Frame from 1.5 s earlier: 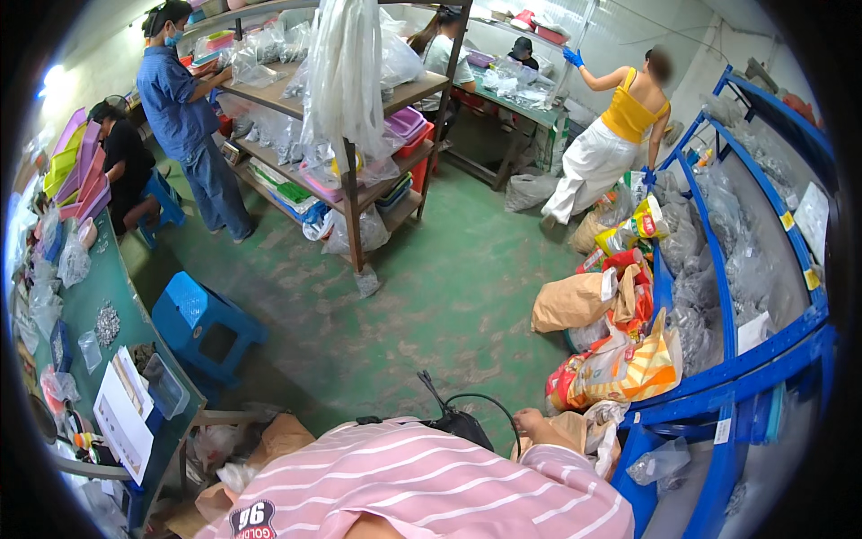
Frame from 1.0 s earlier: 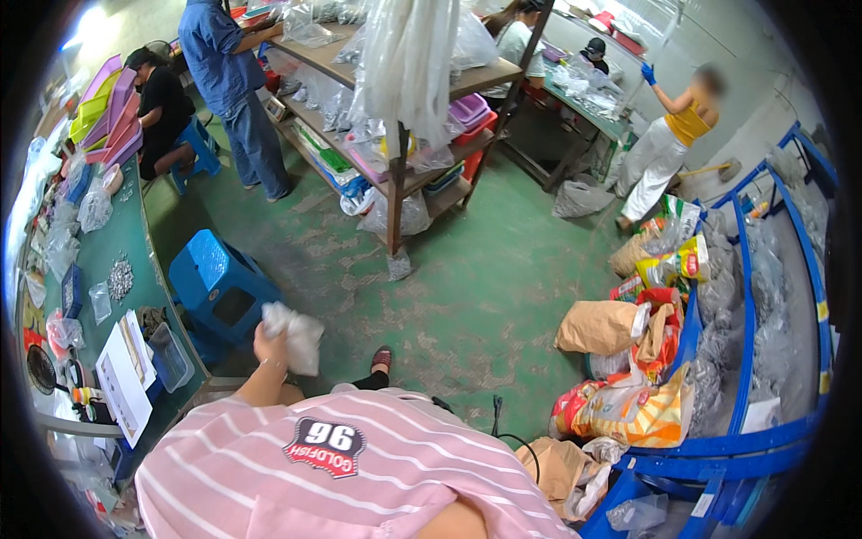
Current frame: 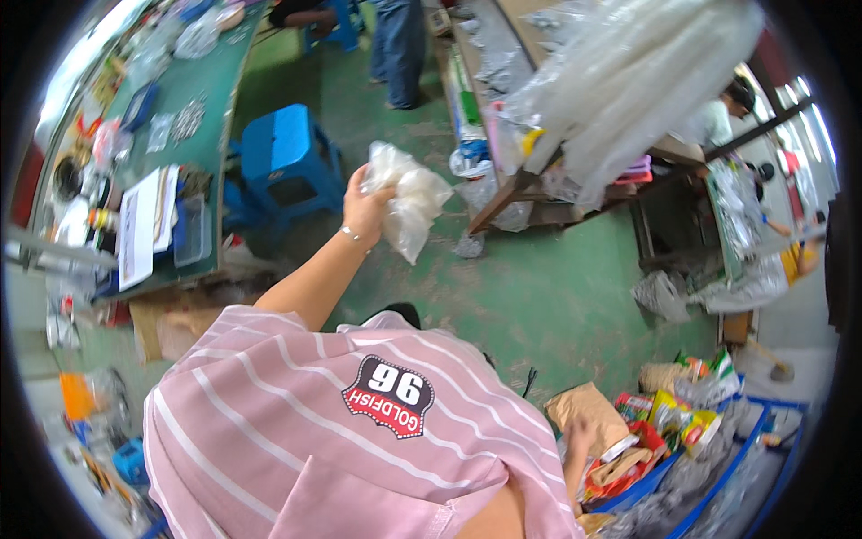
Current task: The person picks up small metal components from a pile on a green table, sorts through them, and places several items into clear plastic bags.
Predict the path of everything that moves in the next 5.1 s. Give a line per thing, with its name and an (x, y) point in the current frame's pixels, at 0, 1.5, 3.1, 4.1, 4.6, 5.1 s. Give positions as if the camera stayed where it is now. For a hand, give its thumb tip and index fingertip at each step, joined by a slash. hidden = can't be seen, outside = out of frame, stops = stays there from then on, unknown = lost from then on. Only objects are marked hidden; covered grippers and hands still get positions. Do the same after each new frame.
clear plastic bag of white items: (408, 198) (466, 59) hidden hidden hidden hidden
left hand: (394, 190)/(373, 163) (300, 117)/(302, 118) (292, 123)/(294, 129) (276, 128)/(278, 131) (277, 130)/(279, 131) (323, 104)/(325, 107)
right hand: (573, 417)/(573, 417) (459, 73)/(482, 56) (541, 82)/(553, 92) (528, 82)/(535, 88) (504, 78)/(518, 80) (462, 257)/(478, 263)

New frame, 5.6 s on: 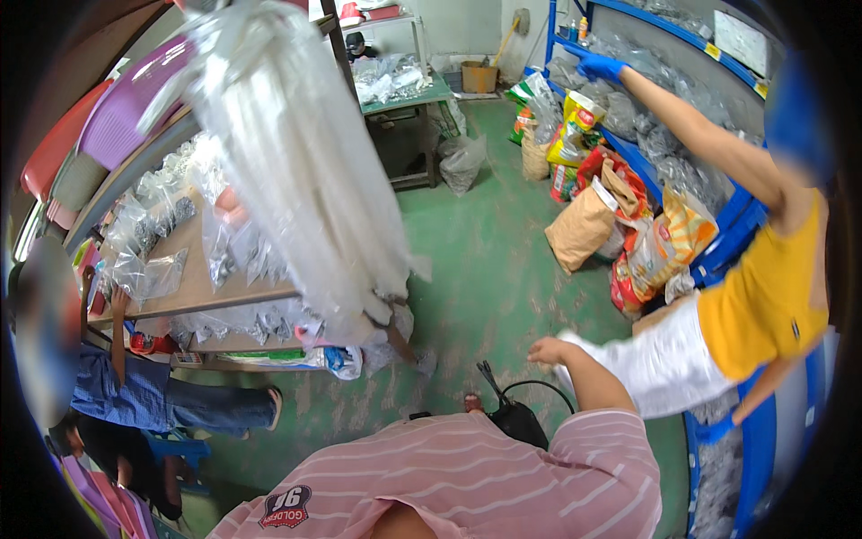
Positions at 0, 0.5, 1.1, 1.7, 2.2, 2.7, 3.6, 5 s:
blue plastic stool: (327, 526) (327, 526) (327, 526) (327, 526) (327, 526) (327, 526) hidden outside
left hand: (306, 448)/(308, 446) (349, 471)/(350, 470) (391, 497)/(392, 496) outside outside outside outside outside
right hand: (528, 361)/(528, 351) (497, 317)/(501, 314) (458, 366)/(452, 360) (372, 470)/(368, 463) (313, 503)/(309, 499) (299, 517)/(299, 515) unknown

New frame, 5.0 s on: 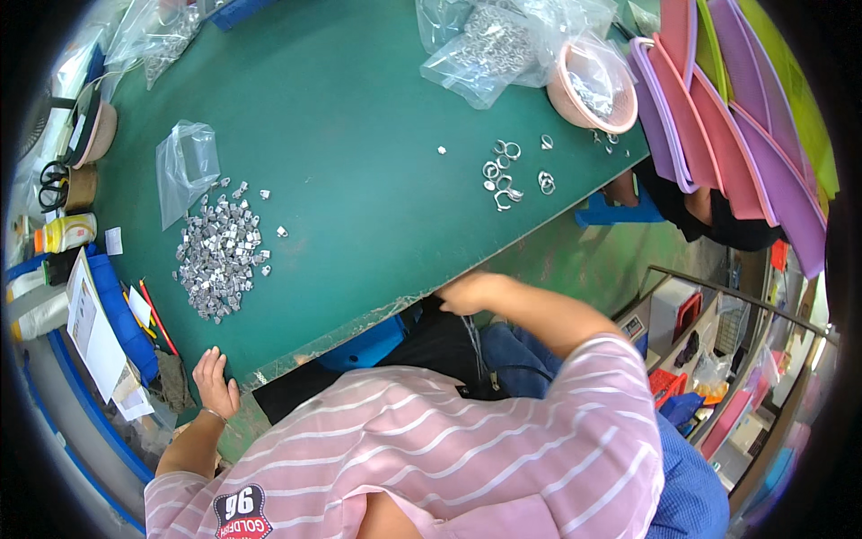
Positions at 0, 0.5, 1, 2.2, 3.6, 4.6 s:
pile of small metal padlock charms: (220, 253) (220, 253) (220, 253) (213, 245) (229, 274) (225, 267)
left hand: (230, 380)/(221, 357) (229, 377)/(221, 354) (227, 376)/(221, 354) (241, 311)/(204, 283) (241, 325)/(232, 319) (287, 304)/(282, 299)
right hand: (444, 312)/(441, 297) (549, 185)/(557, 166) (546, 143)/(553, 132) (241, 286)/(214, 268) (309, 305)/(286, 295) (319, 303)/(305, 298)

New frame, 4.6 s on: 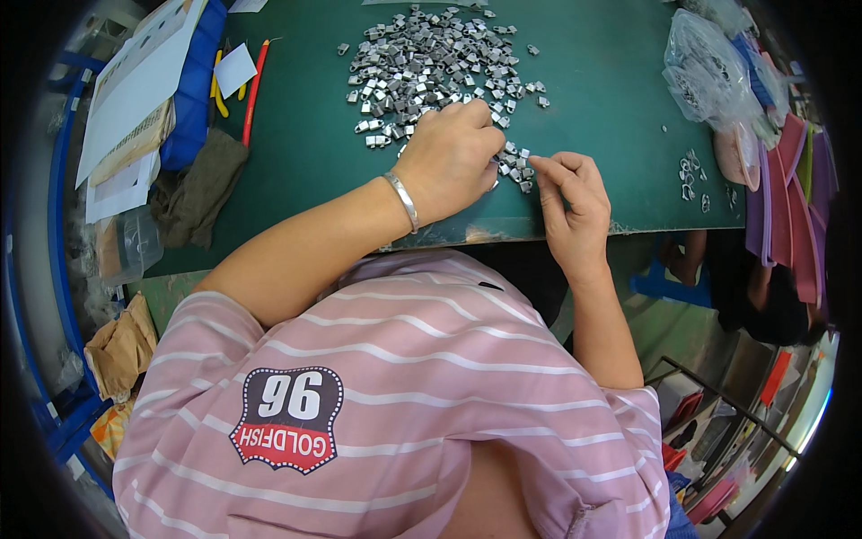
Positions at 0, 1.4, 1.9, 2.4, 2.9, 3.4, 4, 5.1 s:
left hand: (489, 162)/(494, 150) (488, 197)/(493, 177) (476, 191)/(486, 185) (499, 199)/(507, 188) (503, 200)/(507, 190) (513, 206)/(518, 193) (484, 198)/(489, 189) (422, 228)/(430, 211)
right hand: (542, 178)/(542, 159) (508, 204)/(542, 174) (543, 187)/(553, 183) (532, 198)/(534, 186) (540, 199)/(545, 192) (539, 208)/(560, 197) (539, 182)/(545, 176) (516, 195)/(511, 181)

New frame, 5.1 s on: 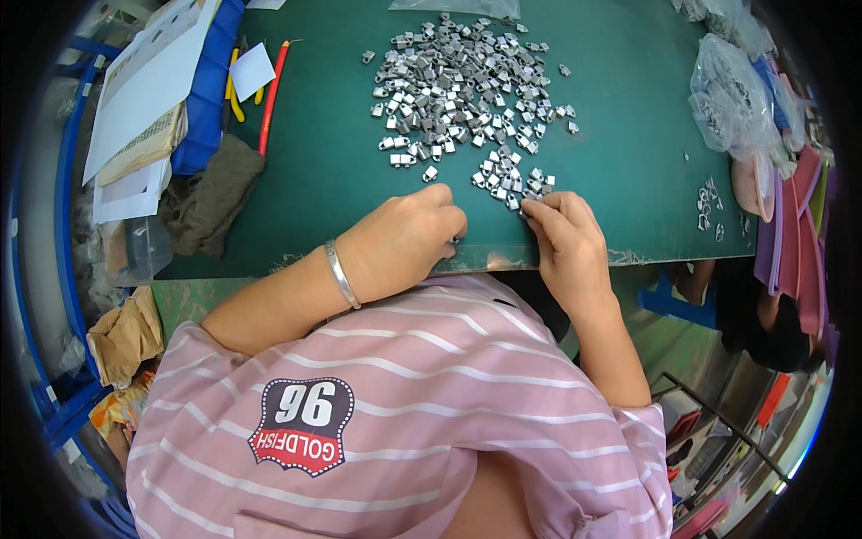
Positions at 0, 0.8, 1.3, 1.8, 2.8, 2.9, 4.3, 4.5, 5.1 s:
small metal padlock charm: hidden hidden (511, 211) (502, 229) hidden hidden hidden hidden hidden
left hand: (442, 251)/(451, 234) (458, 218)/(458, 213) (458, 199)/(464, 200) (493, 229)/(497, 221) (506, 174)/(505, 164) (504, 181)/(507, 170) (482, 158)/(486, 150) (477, 151)/(483, 142) (488, 159)/(492, 136)
right hand: (538, 221)/(535, 208) (529, 225)/(519, 208) (517, 222)/(526, 209) (508, 235)/(532, 230) (551, 203)/(554, 191) (540, 203)/(553, 185) (551, 151)/(552, 141) (540, 137)/(544, 126) (531, 165)/(577, 119)

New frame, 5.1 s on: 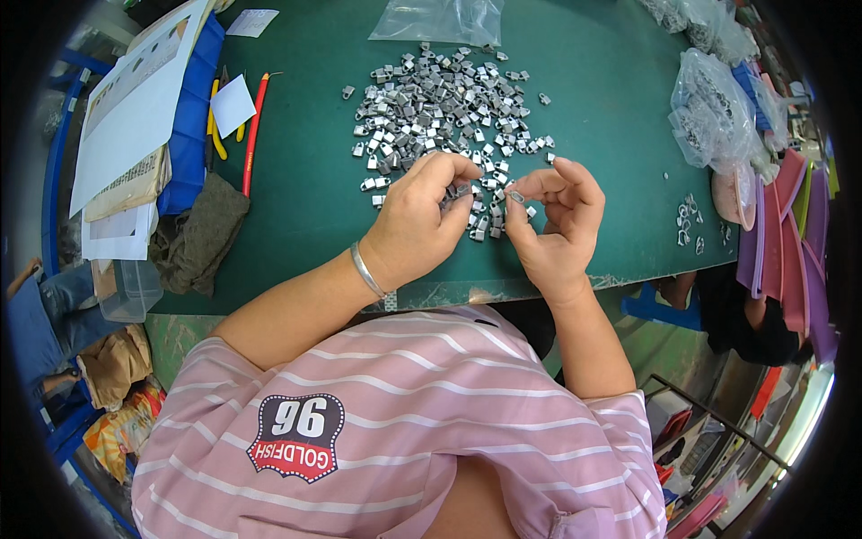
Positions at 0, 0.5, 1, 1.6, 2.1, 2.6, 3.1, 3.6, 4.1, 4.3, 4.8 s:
small metal padlock charm: hidden hidden hidden hidden hidden (475, 195) (475, 203) (463, 212) hidden hidden hidden
left hand: (467, 197)/(471, 174) (457, 170)/(465, 145) (425, 146)/(428, 134) (439, 189)/(444, 179) (451, 195)/(458, 183) (456, 199)/(455, 188) (458, 206)/(454, 198) (449, 203)/(455, 190) (428, 172)/(431, 154) (438, 168)/(441, 151) (452, 182)/(443, 172)
right hand: (509, 201)/(555, 157) (522, 132)/(515, 113) (496, 142)/(492, 133) (499, 185)/(500, 171) (497, 182)/(495, 169) (487, 205)/(513, 179) (488, 211)/(514, 189) (484, 217)/(489, 210) (484, 137)/(479, 125) (499, 150)/(498, 137) (501, 176)/(535, 145)

